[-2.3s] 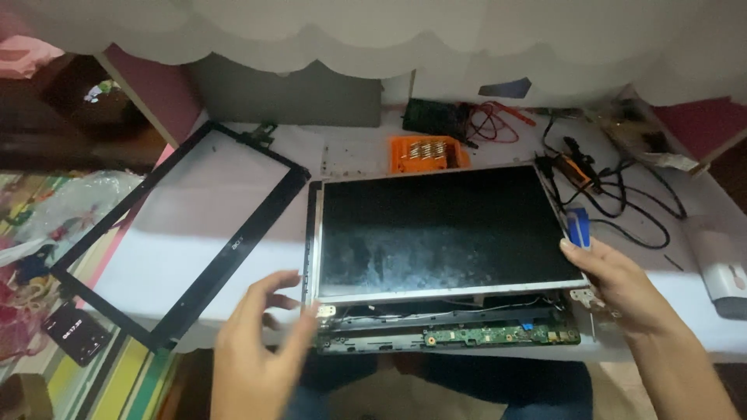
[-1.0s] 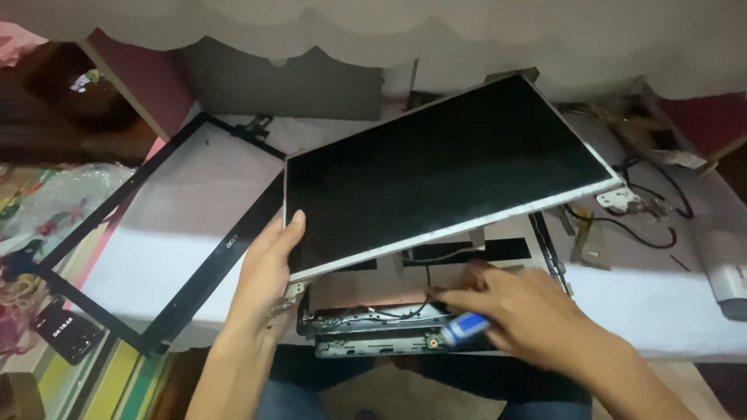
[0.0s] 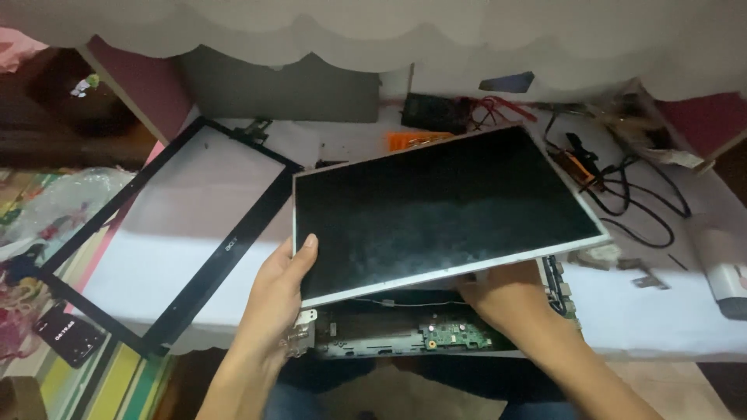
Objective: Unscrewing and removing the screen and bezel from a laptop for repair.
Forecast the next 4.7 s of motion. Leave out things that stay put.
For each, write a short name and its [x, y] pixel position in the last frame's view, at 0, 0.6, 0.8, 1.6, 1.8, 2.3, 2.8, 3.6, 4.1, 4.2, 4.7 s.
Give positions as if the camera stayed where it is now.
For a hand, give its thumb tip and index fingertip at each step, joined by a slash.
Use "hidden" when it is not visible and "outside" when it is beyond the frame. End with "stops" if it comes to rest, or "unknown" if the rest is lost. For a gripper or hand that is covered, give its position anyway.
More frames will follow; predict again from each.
laptop LCD screen panel: [438, 216] [425, 214] [438, 223] [418, 224] [420, 223] [427, 222] [425, 221] [432, 218] [428, 211] [428, 210] [431, 216]
blue-handled screwdriver: hidden [461, 297] [490, 293] [645, 272] [570, 249] [580, 241] [574, 236] [566, 242] [564, 248] stops
left hand: [310, 243]/[330, 238] [306, 245]/[320, 227] [311, 250]/[330, 238] [323, 239]/[332, 235] [325, 234]/[333, 223] [327, 232]/[335, 215] [326, 224]/[329, 222] [329, 213]/[328, 222] [323, 208]/[329, 207] [319, 209]/[331, 231] [326, 211]/[331, 205]
right hand: [457, 274]/[463, 253] [473, 303]/[477, 311] [470, 306]/[477, 293] [597, 275]/[593, 271] [564, 263]/[563, 270] [561, 253]/[564, 273] [552, 242]/[572, 276] [543, 244]/[557, 266] [540, 253]/[547, 265] stops

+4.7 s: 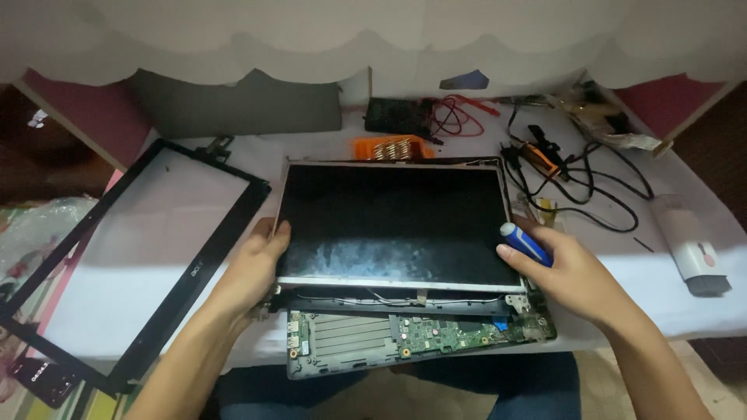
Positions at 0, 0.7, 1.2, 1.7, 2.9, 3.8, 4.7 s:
laptop LCD screen panel: [394, 224] [390, 232] [395, 236] [399, 235] [397, 270] [404, 275] [404, 278]
blue-handled screwdriver: [525, 245] [523, 243] [540, 243] [549, 216] [527, 240] [536, 238] [330, 136]
laptop chassis with exposed motherboard: [418, 335] [418, 335] [424, 348] [418, 351] [419, 364] [423, 362] hidden
left hand: [286, 231]/[294, 223] [293, 247]/[269, 235] [292, 263]/[275, 250] [287, 285]/[276, 239] [284, 273]/[270, 291] [287, 239]/[278, 239] [268, 178]/[256, 176]
right hand: [503, 252]/[513, 262] [499, 261]/[511, 255] [512, 263]/[525, 267] [533, 224]/[537, 247] [504, 249]/[537, 275] [501, 247]/[537, 240] [324, 148]/[325, 129]

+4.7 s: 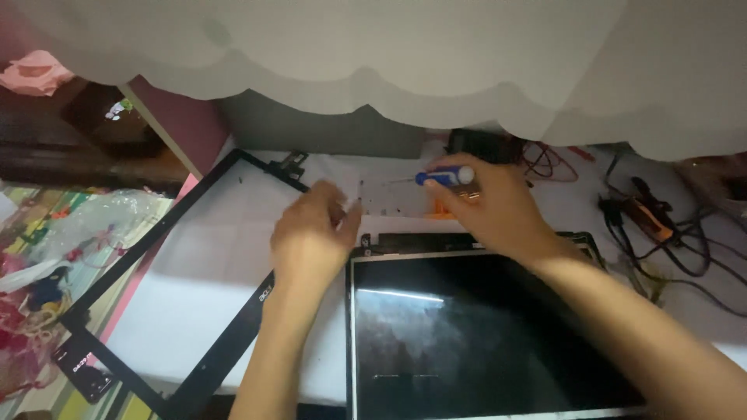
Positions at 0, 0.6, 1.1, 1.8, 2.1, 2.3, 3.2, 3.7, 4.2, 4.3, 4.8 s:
blue-handled screwdriver: [438, 177] [432, 181] [492, 180] [510, 190] [513, 191] [514, 190] [462, 178] [390, 197] [380, 203] [380, 202] [369, 203]
left hand: [358, 209]/[342, 203] [361, 171]/[365, 161] [404, 200]/[405, 181] [410, 205]/[414, 194] [405, 201]/[412, 187] [405, 203]/[412, 191] [346, 211]/[347, 203] [352, 262]/[351, 263] [359, 266]/[353, 258] stops
right hand: [430, 190]/[432, 169] [427, 195]/[426, 175] [500, 180]/[486, 175] [535, 194]/[516, 185] [545, 195]/[525, 180] [545, 195]/[525, 181] [462, 181]/[454, 181] [377, 209]/[400, 206] [373, 205]/[389, 215] [376, 205]/[392, 216] [356, 217]/[370, 206]

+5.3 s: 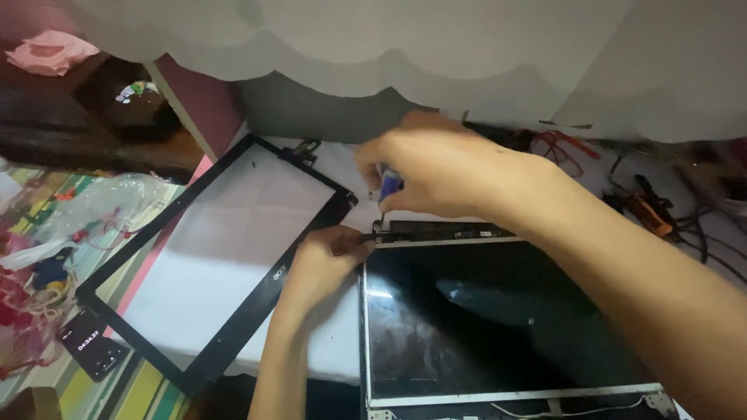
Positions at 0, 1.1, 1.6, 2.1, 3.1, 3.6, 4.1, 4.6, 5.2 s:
laptop LCD screen panel: [496, 317] [496, 317] [496, 317] [496, 317] [496, 317] [496, 317] [496, 317] [484, 340] [481, 344]
blue-handled screwdriver: [389, 186] [370, 200] hidden hidden [381, 215] [373, 199] [365, 197] [365, 190] [398, 181]
left hand: [374, 249]/[368, 239] [384, 228]/[365, 187] [390, 224]/[357, 171] [383, 220]/[364, 175] [392, 222]/[369, 171] [384, 226]/[359, 173] [377, 223]/[359, 177] [375, 225]/[369, 178] [378, 286]/[351, 234]
right hand: [379, 207]/[377, 185] [355, 203]/[375, 195] [355, 200]/[370, 190] [359, 202]/[362, 188] [373, 205]/[385, 193] [360, 207]/[376, 195] [363, 209]/[367, 193] [364, 204]/[382, 194] [402, 183]/[404, 160]

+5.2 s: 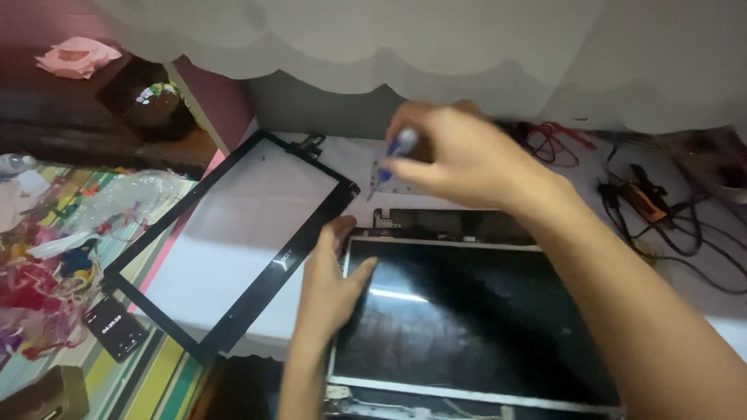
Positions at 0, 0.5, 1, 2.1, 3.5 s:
laptop LCD screen panel: [476, 318] [494, 297] stops
blue-handled screwdriver: [391, 161] [449, 154] [438, 171] [466, 161] [480, 157]
laptop chassis with exposed motherboard: [486, 398] [498, 389] [499, 384] hidden hidden
left hand: [377, 263]/[351, 216] [392, 255]/[375, 221] [393, 255]/[377, 224] [395, 177]/[397, 167] [397, 174]/[398, 165]
right hand: [394, 162]/[397, 142] [444, 158]/[455, 145] [433, 179]/[443, 156] [472, 147]/[475, 156] [487, 144]/[490, 150]

